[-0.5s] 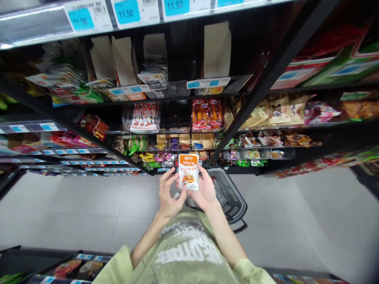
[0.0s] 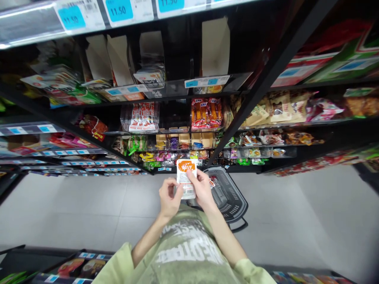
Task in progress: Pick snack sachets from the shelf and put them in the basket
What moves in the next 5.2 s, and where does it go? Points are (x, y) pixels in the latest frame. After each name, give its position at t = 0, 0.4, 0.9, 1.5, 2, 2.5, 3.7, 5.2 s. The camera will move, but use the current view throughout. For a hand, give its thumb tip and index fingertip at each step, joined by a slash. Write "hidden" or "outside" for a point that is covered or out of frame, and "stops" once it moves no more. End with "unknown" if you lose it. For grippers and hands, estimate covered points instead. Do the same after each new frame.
orange and white snack sachet: (187, 178) (192, 180) (194, 182) (199, 182) (199, 183) (196, 187) (184, 192) (181, 191)
left hand: (181, 185)/(177, 186) (185, 187)/(180, 189) (187, 189)/(183, 192) (188, 194)/(184, 193) (188, 196)/(184, 195) (183, 196)/(180, 189) (178, 178)/(180, 185) (174, 178)/(176, 186)
right hand: (186, 173)/(185, 173) (200, 169)/(194, 178) (202, 171)/(196, 180) (208, 171)/(202, 180) (207, 171)/(201, 169) (204, 171)/(200, 174) (186, 178)/(184, 177) (186, 174)/(181, 173)

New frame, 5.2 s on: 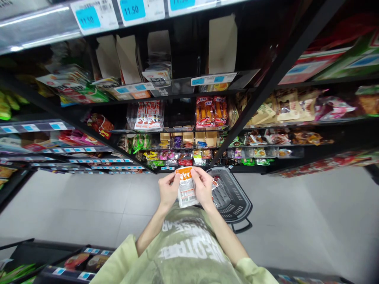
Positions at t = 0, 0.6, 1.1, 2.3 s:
orange and white snack sachet: (187, 187) (187, 174) (189, 180) (180, 186)
left hand: (180, 174)/(182, 182) (193, 184)/(189, 167) (180, 177)/(189, 171) (180, 184)/(180, 185)
right hand: (192, 171)/(187, 169) (195, 167)/(190, 164) (197, 167)/(197, 163) (185, 184)/(184, 180)

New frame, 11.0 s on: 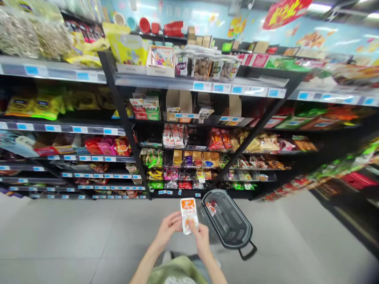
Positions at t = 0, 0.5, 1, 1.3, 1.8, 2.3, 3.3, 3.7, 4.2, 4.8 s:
orange and white snack sachet: (189, 215) (192, 224) (187, 227) (184, 227) (187, 235) (186, 231) (186, 237) (184, 235) stops
left hand: (182, 220)/(183, 211) (188, 231)/(186, 226) (186, 233)/(181, 228) (183, 234)/(180, 229) (184, 232)/(185, 230) (182, 229)/(183, 237) (182, 232)/(183, 232) (180, 230)/(181, 230) stops
right hand: (189, 221)/(187, 230) (195, 232)/(189, 238) (190, 233)/(186, 236) (186, 234)/(184, 234) (190, 233)/(186, 237) (193, 232)/(189, 239) (192, 237)/(190, 242) (190, 234)/(188, 241) (188, 233)/(186, 235) (190, 233)/(187, 237)

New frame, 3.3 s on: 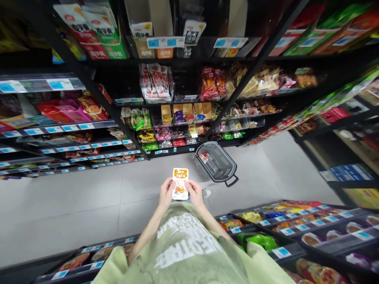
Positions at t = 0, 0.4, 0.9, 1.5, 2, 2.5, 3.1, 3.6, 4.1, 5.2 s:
orange and white snack sachet: (180, 184) (179, 183) (178, 181) (179, 182) (179, 183) (180, 182) (185, 177) (181, 179) (179, 181) (177, 185)
left hand: (176, 181)/(177, 181) (174, 180)/(176, 179) (172, 179)/(174, 178) (172, 180)/(175, 179) (173, 181)/(175, 181) (175, 180)/(176, 178) (185, 191)/(189, 181) (181, 190)/(180, 176) (175, 181)/(175, 180) (172, 182)/(172, 181)
right hand: (185, 183)/(184, 187) (184, 181)/(182, 186) (182, 180)/(180, 182) (183, 180)/(181, 183) (184, 181)/(181, 184) (185, 181)/(182, 182) (190, 179)/(187, 180) (186, 180)/(185, 177) (183, 180)/(182, 183) (180, 182)/(182, 188)

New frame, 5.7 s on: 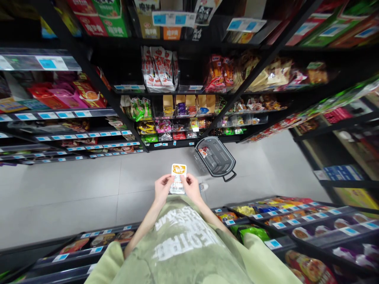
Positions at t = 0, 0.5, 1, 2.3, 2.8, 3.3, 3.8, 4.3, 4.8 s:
left hand: (174, 177)/(174, 175) (175, 177)/(174, 175) (175, 178)/(174, 176) (173, 175)/(173, 174) (173, 175)/(174, 174) (181, 182)/(185, 179) (178, 179)/(178, 178) (175, 178)/(172, 173) (177, 180)/(175, 173)
right hand: (181, 176)/(182, 182) (182, 176)/(182, 181) (182, 177)/(182, 183) (182, 175)/(181, 179) (182, 174)/(185, 172) (187, 174)/(182, 176) (190, 174)/(185, 179) (183, 179)/(181, 176) (184, 177)/(182, 175)

